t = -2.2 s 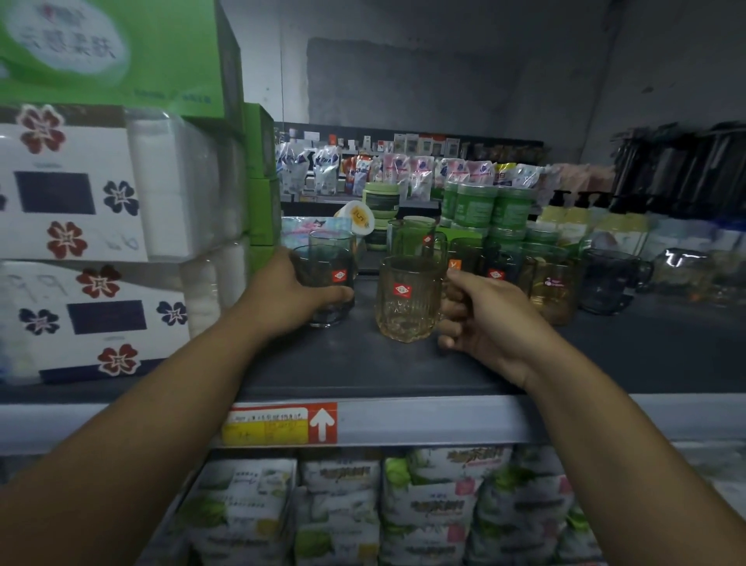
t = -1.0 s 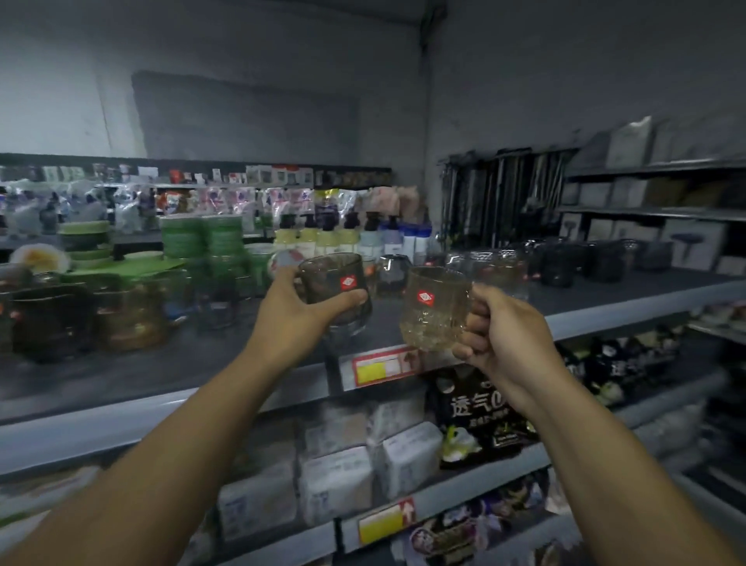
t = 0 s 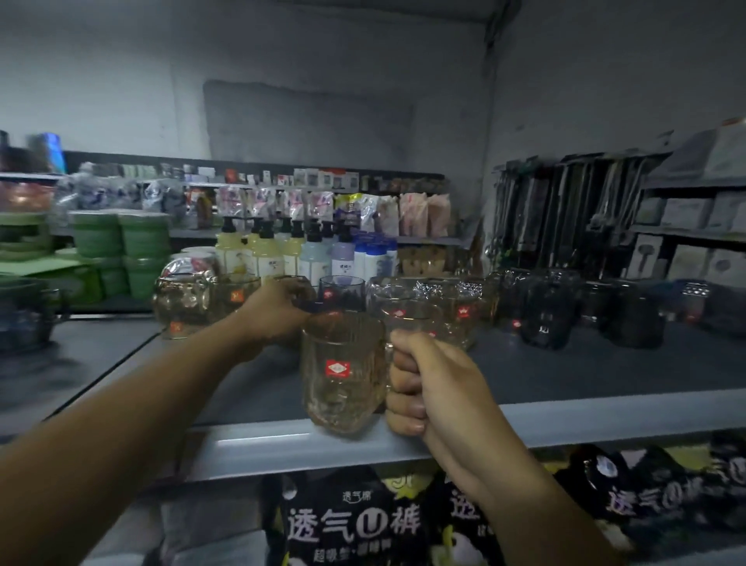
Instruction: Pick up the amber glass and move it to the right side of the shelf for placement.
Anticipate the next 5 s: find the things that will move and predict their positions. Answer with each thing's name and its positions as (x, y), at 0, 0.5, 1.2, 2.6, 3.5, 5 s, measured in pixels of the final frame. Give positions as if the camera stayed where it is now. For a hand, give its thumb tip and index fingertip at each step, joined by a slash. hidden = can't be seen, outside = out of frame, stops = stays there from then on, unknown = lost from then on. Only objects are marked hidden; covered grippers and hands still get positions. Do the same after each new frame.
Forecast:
ribbed amber glass mug: (344, 371) (352, 366) (385, 371) (511, 329) (512, 328) (505, 322)
clear glass mug with gold rim: (410, 323) (410, 323) hidden (411, 344) (425, 335) (401, 344)
left hand: (347, 321)/(327, 309) (362, 331)/(335, 301) (396, 439)/(388, 369) (440, 352)/(403, 302) (463, 332)/(436, 293) (497, 332)/(479, 282)
right hand: (392, 336)/(419, 369) (396, 334)/(431, 363) (438, 321)/(476, 358) (495, 328)/(514, 300) (498, 334)/(526, 309) (508, 329)/(520, 320)

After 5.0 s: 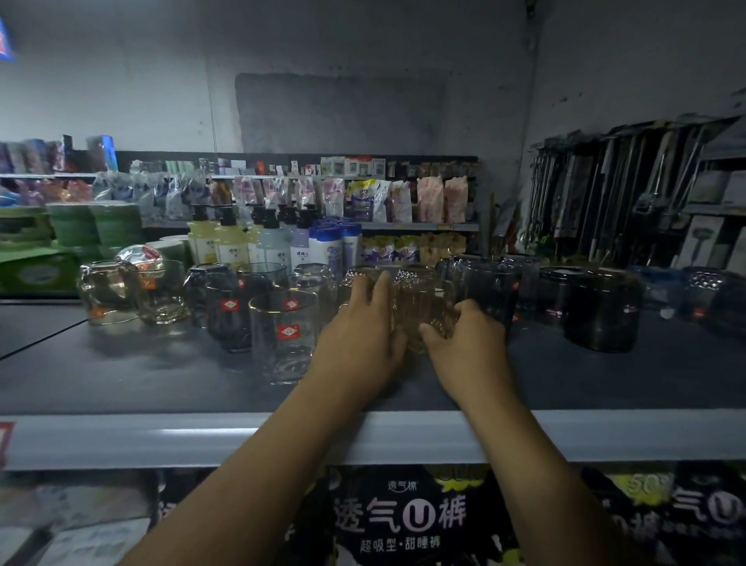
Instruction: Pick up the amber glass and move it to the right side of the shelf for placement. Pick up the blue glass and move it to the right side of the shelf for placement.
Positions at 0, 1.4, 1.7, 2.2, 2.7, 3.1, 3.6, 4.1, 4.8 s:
smoky gray glass with red label: hidden outside outside outside outside outside outside outside (63, 324)
smooth amber glass mug: hidden hidden outside outside outside outside outside outside (69, 338)
left hand: (403, 326)/(388, 269) outside outside outside outside outside outside outside (55, 341)/(87, 303)
right hand: (424, 323)/(444, 313) outside outside outside outside outside outside outside (75, 313)/(82, 346)

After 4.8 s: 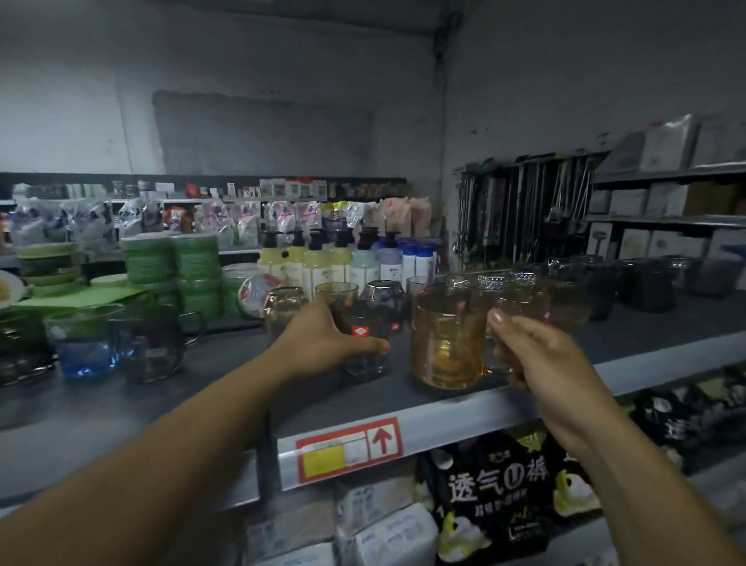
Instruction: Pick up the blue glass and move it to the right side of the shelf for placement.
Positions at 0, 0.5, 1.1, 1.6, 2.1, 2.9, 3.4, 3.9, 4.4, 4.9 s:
smoky gray glass with red label: (362, 338) (388, 320) (395, 318) stops
smooth amber glass mug: (449, 337) (447, 340) (458, 347) (444, 348) (526, 324) outside outside (716, 283) (710, 283) (698, 283)
left hand: (390, 349)/(353, 322) (412, 337)/(392, 309) (400, 341)/(397, 316) (414, 361)/(421, 341) (541, 353)/(508, 289) outside outside (691, 280)/(661, 279) (698, 289)/(659, 277) (692, 292)/(652, 277)
right hand: (496, 311)/(477, 339) (483, 313)/(480, 345) (478, 314)/(482, 352) (471, 312)/(464, 343) (548, 297)/(551, 331) outside outside (699, 290)/(687, 275) (696, 292)/(682, 275) (685, 292)/(683, 283)

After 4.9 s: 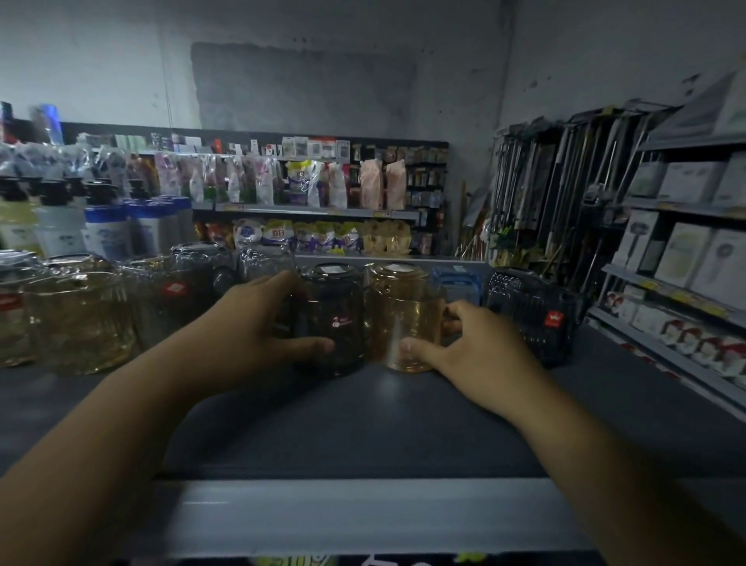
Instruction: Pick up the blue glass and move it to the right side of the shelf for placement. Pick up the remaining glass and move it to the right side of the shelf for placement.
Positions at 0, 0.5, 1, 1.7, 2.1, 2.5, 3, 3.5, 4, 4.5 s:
smooth amber glass mug: (410, 330) (406, 329) (411, 304) stops
left hand: (336, 348)/(317, 301) (332, 347)/(312, 276) (165, 476)/(163, 388) unknown
right hand: (403, 342)/(425, 324) (400, 340)/(414, 329) (256, 446)/(277, 377) unknown

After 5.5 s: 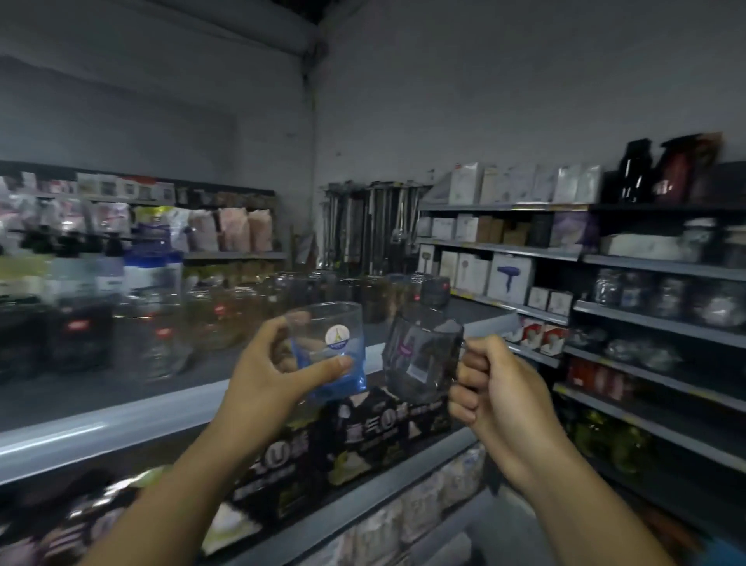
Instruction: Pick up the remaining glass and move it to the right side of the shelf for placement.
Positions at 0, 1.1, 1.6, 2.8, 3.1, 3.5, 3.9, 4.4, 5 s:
blue glass with round sticker: (330, 351) (440, 293) (431, 295) (410, 296) (409, 296) (409, 294) (408, 294) (408, 294) hidden
faceted gray glass mug: (422, 355) (496, 285) (462, 285) (444, 286) (446, 285) (450, 283) (450, 284) hidden hidden
left hand: (345, 363)/(319, 321) (464, 297)/(436, 281) (452, 300)/(428, 278) (423, 299)/(412, 276) (421, 299)/(415, 280) (421, 296)/(416, 278) (438, 288)/(428, 280) (438, 318)/(426, 308) outside
right hand: (467, 344)/(488, 369) (501, 278)/(516, 281) (465, 278)/(480, 279) (444, 285)/(445, 274) (443, 285)/(444, 271) (447, 283)/(447, 270) (462, 282)/(462, 266) (463, 302)/(456, 288) (22, 477)/(10, 412)

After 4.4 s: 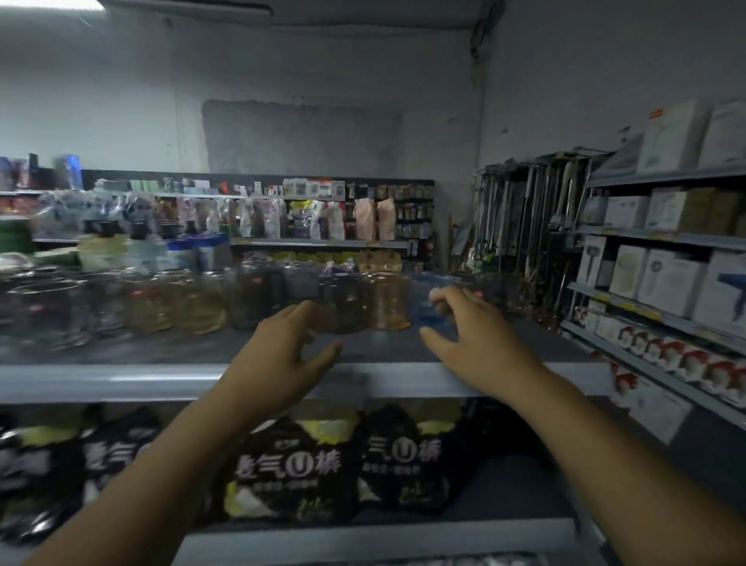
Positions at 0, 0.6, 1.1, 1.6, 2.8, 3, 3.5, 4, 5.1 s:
left hand: (341, 344)/(333, 324) outside outside outside outside outside outside outside outside
right hand: (418, 325)/(427, 300) outside outside outside outside outside outside outside outside

